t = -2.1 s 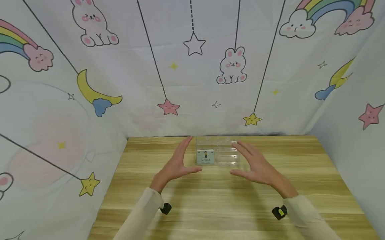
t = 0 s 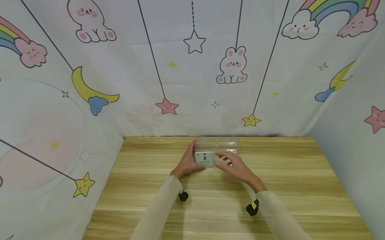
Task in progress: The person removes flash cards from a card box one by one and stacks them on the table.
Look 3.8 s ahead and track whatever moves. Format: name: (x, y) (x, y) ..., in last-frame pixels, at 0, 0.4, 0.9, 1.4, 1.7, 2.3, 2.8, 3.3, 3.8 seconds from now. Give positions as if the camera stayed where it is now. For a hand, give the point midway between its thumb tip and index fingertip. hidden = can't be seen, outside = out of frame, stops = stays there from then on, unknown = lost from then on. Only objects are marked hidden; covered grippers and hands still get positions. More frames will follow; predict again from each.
light blue uncle flash card: (205, 159) (205, 159) (205, 159) (204, 158) (204, 158) (204, 159) (206, 156) (215, 159) (229, 174)
right hand: (212, 157) (209, 157) (209, 156) (209, 157) (208, 157) (207, 158) (207, 155) (214, 155) (228, 169)

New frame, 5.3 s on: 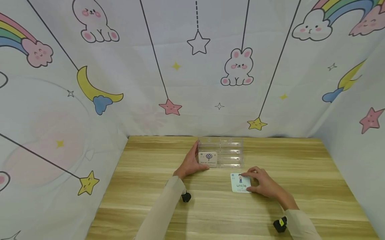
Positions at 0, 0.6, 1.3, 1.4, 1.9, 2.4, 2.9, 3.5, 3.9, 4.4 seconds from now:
white hot air balloon flash card: (208, 159) (208, 159) (208, 159) (208, 159) (208, 159) (208, 159) (207, 159) (207, 159) (211, 157) (218, 159)
right hand: (239, 180) (239, 180) (226, 164) (223, 163) (214, 160) (213, 160) (212, 160) (208, 161) (210, 156) (217, 156)

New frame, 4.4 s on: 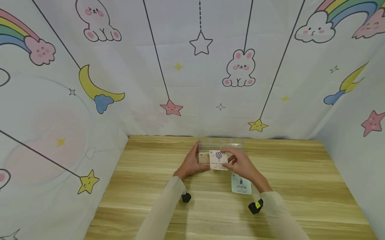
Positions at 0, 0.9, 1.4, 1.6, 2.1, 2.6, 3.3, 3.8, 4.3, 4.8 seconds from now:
white hot air balloon flash card: (218, 160) (238, 174) (242, 180) stops
right hand: (217, 157) (237, 170) (242, 174) (242, 175) (241, 176) stops

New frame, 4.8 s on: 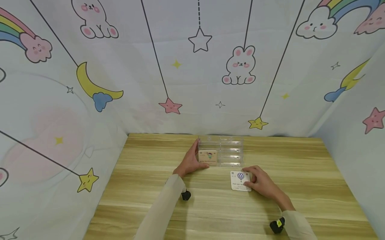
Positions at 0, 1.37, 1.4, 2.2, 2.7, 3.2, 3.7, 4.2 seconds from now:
right hand: (239, 175) (215, 161) (214, 161) (212, 160) (212, 160) (211, 161) (207, 163) (209, 158)

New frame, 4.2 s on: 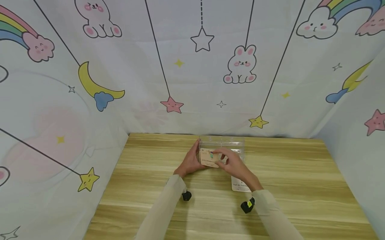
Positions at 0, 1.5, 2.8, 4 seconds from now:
peach flash card with teal figure: (211, 158) (241, 170) (242, 180) (241, 180)
right hand: (210, 157) (239, 165) (240, 174) (239, 175)

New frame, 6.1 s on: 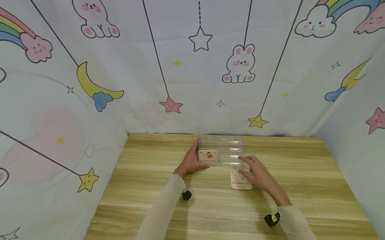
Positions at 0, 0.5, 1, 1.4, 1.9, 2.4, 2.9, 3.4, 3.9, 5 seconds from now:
peach flash card with red figure: (208, 157) (208, 157) (208, 157) (208, 157) (208, 158) (207, 158) (210, 156) (220, 159) (234, 165) (240, 177)
right hand: (234, 163) (219, 159) (213, 157) (213, 157) (212, 158) (208, 159) (210, 155) (219, 155) (232, 160) (240, 170)

